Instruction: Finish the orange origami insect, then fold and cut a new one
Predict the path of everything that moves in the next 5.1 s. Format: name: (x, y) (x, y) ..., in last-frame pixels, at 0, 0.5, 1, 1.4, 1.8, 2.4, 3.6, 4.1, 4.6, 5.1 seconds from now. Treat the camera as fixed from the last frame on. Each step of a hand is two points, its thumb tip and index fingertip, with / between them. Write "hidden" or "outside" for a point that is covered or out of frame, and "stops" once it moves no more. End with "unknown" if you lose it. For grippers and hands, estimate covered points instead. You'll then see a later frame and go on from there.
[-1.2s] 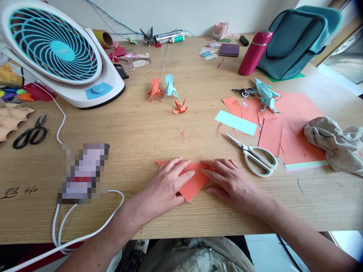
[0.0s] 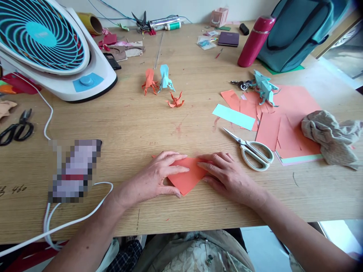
orange folded paper triangle: (185, 172) (185, 172) (185, 173) (186, 171) (185, 172) (182, 172) (185, 179) (186, 175) (188, 179) (187, 180)
white-handled scissors: (251, 150) (251, 150) (251, 150) (251, 150) (249, 148) (248, 153) (267, 140) stops
left hand: (181, 195)/(189, 172) (181, 194)/(189, 172) (181, 190)/(191, 173) (179, 189)/(192, 175) (184, 184)/(195, 169) (172, 180)/(191, 172) (188, 190)/(196, 177) (188, 180)/(186, 185) (196, 171)/(188, 172) (194, 181)/(188, 171)
right hand: (205, 177)/(196, 165) (205, 177)/(196, 166) (206, 176)/(198, 165) (241, 164)/(238, 150) (250, 159)/(249, 148) (253, 160)/(248, 150) (215, 179)/(207, 175) (211, 175)/(208, 178) (211, 173)/(210, 176) (209, 174)/(210, 174)

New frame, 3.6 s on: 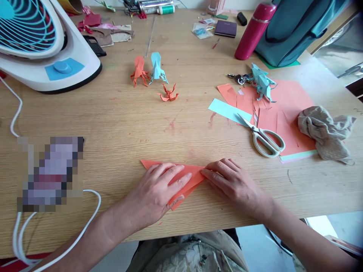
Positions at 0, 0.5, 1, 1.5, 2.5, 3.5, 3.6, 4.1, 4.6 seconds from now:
orange folded paper triangle: (179, 180) (180, 176) (182, 180) (181, 181) (180, 178) (180, 165) stops
left hand: (182, 192)/(190, 177) (182, 181)/(180, 187) (190, 171)/(182, 172) (188, 182)/(183, 171) (183, 182)/(185, 177) (205, 169)/(216, 171) (205, 169)/(216, 169) (207, 168)/(215, 169) (208, 166)/(214, 170)
right hand: (210, 179)/(202, 175) (207, 175)/(204, 178) (206, 173)/(206, 175) (204, 174)/(206, 174) (210, 174)/(208, 175) (217, 171)/(213, 169) (216, 170)/(212, 170) (215, 170)/(209, 168) (214, 169)/(209, 165)

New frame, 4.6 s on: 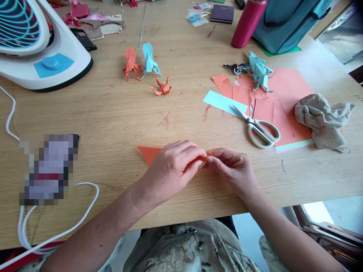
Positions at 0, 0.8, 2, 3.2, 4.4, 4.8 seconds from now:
orange folded paper triangle: (173, 158) (175, 158) (174, 159) (182, 160) (181, 167) (183, 168)
left hand: (200, 159)/(205, 162) (197, 160)/(211, 161) (199, 158)/(208, 161) (176, 149)/(176, 154) (176, 153)/(175, 155) (180, 152)/(180, 154)
right hand: (205, 161)/(201, 158) (205, 163)/(202, 158) (208, 158)/(201, 156) (220, 153)/(217, 155) (218, 161)/(218, 166) (219, 162)/(219, 165)

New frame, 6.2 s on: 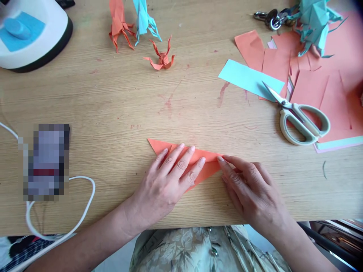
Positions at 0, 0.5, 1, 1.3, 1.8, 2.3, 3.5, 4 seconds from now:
left hand: (187, 177)/(203, 161) (188, 178)/(204, 161) (187, 179)/(204, 160) (187, 180)/(204, 160) (197, 198)/(207, 162) (200, 205)/(207, 163) (191, 201)/(197, 170) (191, 203)/(197, 168)

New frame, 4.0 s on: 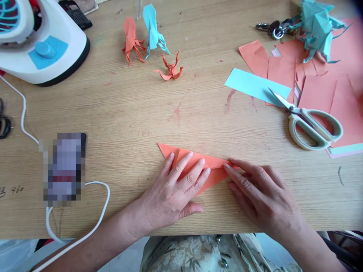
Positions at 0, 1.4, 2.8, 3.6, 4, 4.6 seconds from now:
left hand: (202, 209)/(207, 174) (204, 209)/(209, 170) (205, 204)/(209, 170) (204, 205)/(209, 170) (202, 203)/(209, 170) (202, 200)/(209, 169)
right hand: (235, 185)/(226, 165) (235, 184)/(226, 166) (244, 188)/(243, 166) (243, 187)/(242, 165) (243, 188)/(242, 165) (245, 186)/(238, 164)

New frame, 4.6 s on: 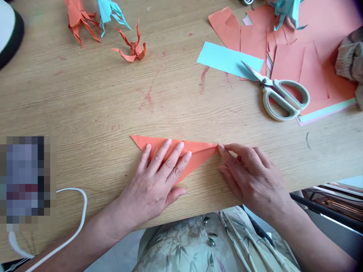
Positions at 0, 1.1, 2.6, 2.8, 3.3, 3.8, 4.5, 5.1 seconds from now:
right hand: (225, 166)/(216, 145) (228, 164)/(214, 147) (215, 171)/(203, 149) unknown

